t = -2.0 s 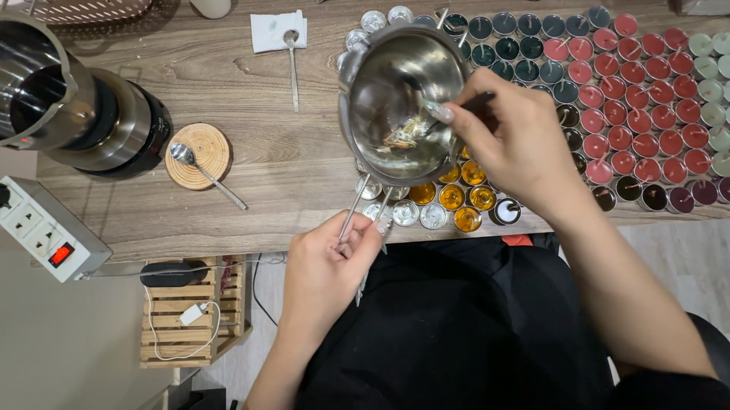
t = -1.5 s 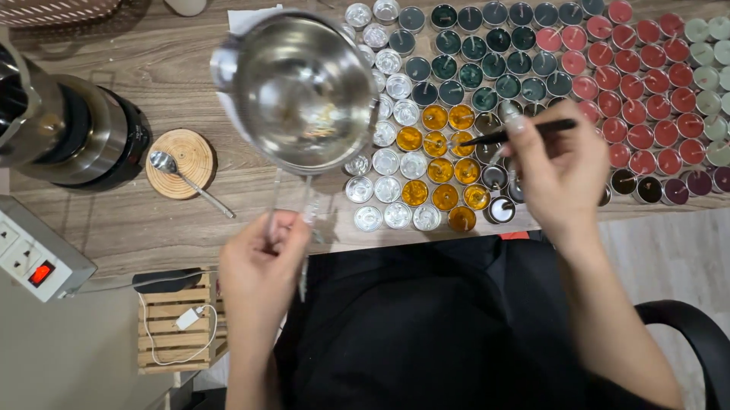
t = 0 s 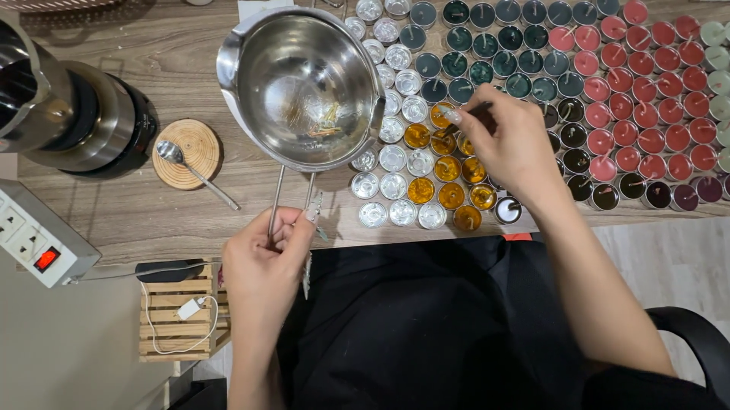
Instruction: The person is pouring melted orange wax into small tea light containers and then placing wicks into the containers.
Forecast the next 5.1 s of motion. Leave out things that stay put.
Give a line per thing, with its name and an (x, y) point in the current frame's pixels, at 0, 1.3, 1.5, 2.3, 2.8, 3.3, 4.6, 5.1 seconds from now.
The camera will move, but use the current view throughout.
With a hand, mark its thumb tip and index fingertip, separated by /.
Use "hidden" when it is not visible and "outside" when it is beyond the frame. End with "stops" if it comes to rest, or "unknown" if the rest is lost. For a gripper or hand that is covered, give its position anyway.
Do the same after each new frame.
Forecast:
black tweezers: (465, 118) (488, 130) (489, 130) (552, 119) (562, 115) (525, 92) (515, 91) (513, 92)
right hand: (459, 115)/(469, 115) (482, 123)/(490, 131) (483, 123)/(492, 130) (547, 107)/(556, 124) (565, 102)/(573, 119) (515, 87)/(530, 93) (511, 88)/(520, 87) (507, 90)/(516, 89)

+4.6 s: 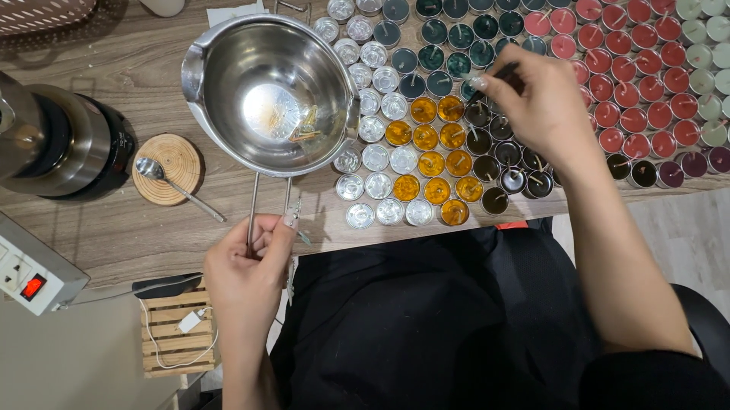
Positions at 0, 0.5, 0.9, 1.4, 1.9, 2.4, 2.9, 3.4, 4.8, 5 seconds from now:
steel melting pot with wire handle: (275, 95) (271, 97) (271, 99) (270, 99) (270, 99) (293, 101) (302, 99) (317, 102) (325, 113) (290, 107)
black tweezers: (490, 83) (488, 85) (468, 97) (466, 98) (490, 77) (549, 73) (542, 143) (517, 155) (449, 111) (470, 125)
left hand: (288, 218)/(293, 229) (286, 220)/(290, 231) (286, 221)/(291, 232) (285, 222)/(290, 232) (285, 222)/(288, 230) (298, 223)/(301, 233) (301, 221)/(303, 233) (308, 222)/(310, 234) (313, 232)/(311, 238) (288, 229)/(292, 236)
right hand: (486, 81)/(495, 78) (482, 83)/(492, 81) (465, 99)/(471, 92) (462, 99)/(471, 90) (480, 78)/(496, 77) (556, 62)/(561, 76) (551, 129)/(555, 140) (519, 144)/(525, 151) (438, 101)/(453, 112) (460, 112)/(486, 132)

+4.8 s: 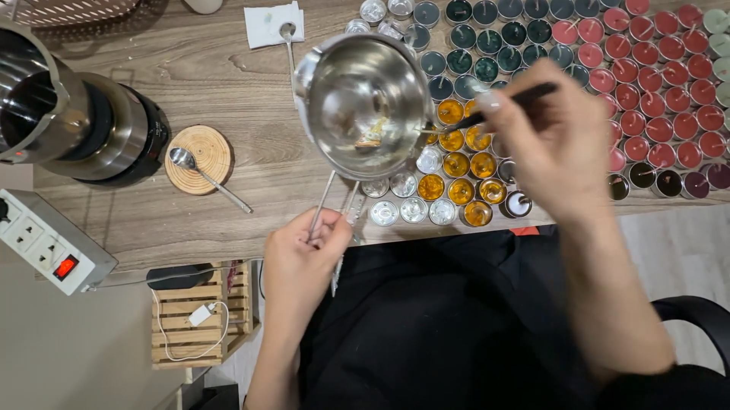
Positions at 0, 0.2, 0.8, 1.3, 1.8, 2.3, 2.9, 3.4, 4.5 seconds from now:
steel melting pot with wire handle: (366, 106) (332, 99) (316, 96) (310, 94) (332, 96) (358, 101) (357, 101) (314, 115) (303, 112)
black tweezers: (497, 107) (510, 123) (441, 130) (479, 130) (523, 103) (414, 94) (422, 81) (567, 47) (469, 173)
left hand: (347, 222)/(345, 228) (324, 218)/(325, 225) (315, 218)/(316, 224) (312, 215)/(313, 221) (322, 217)/(324, 225) (341, 223)/(338, 229) (342, 221)/(339, 227) (312, 228)/(316, 242) (306, 227)/(309, 237)
right hand: (488, 96)/(500, 108) (502, 110)/(526, 131) (430, 140)/(449, 140) (469, 120)/(488, 132) (522, 86)/(528, 96) (400, 80)/(422, 96) (412, 66)/(425, 83) (588, 20)/(585, 55) (468, 169)/(475, 170)

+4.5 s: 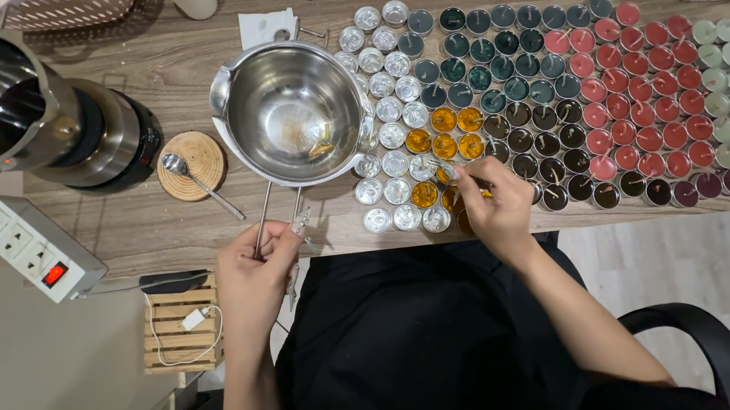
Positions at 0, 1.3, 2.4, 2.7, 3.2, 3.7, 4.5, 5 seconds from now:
steel melting pot with wire handle: (294, 114) (297, 113) (299, 112) (324, 114) (357, 112) (359, 114) (325, 104) (330, 105)
black tweezers: (459, 174) (455, 166) (459, 162) (479, 118) (402, 104) (415, 98) (475, 228) (469, 237)
left hand: (297, 227)/(300, 237) (297, 227)/(302, 238) (299, 226)/(302, 236) (312, 229)/(313, 238) (332, 229)/(333, 236) (336, 229)/(336, 238) (314, 218)/(316, 228) (317, 222)/(319, 230)
right hand: (458, 170)/(465, 172) (453, 162)/(459, 162) (454, 155)/(466, 161) (473, 110)/(484, 116) (388, 89)/(405, 97) (402, 88)/(416, 102) (482, 226)/(489, 230) (470, 239)/(484, 243)

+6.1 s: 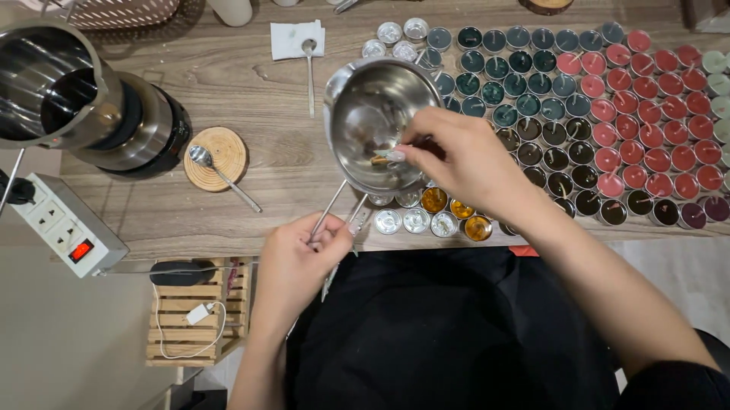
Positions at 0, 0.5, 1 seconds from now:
steel melting pot with wire handle: (387, 125) (381, 124) (330, 74)
black tweezers: (411, 148) (407, 129) outside
left hand: (349, 233)/(347, 241) (345, 227)/(345, 235) (324, 181)/(325, 193)
right hand: (400, 155)/(409, 142) (404, 123)/(416, 122) outside

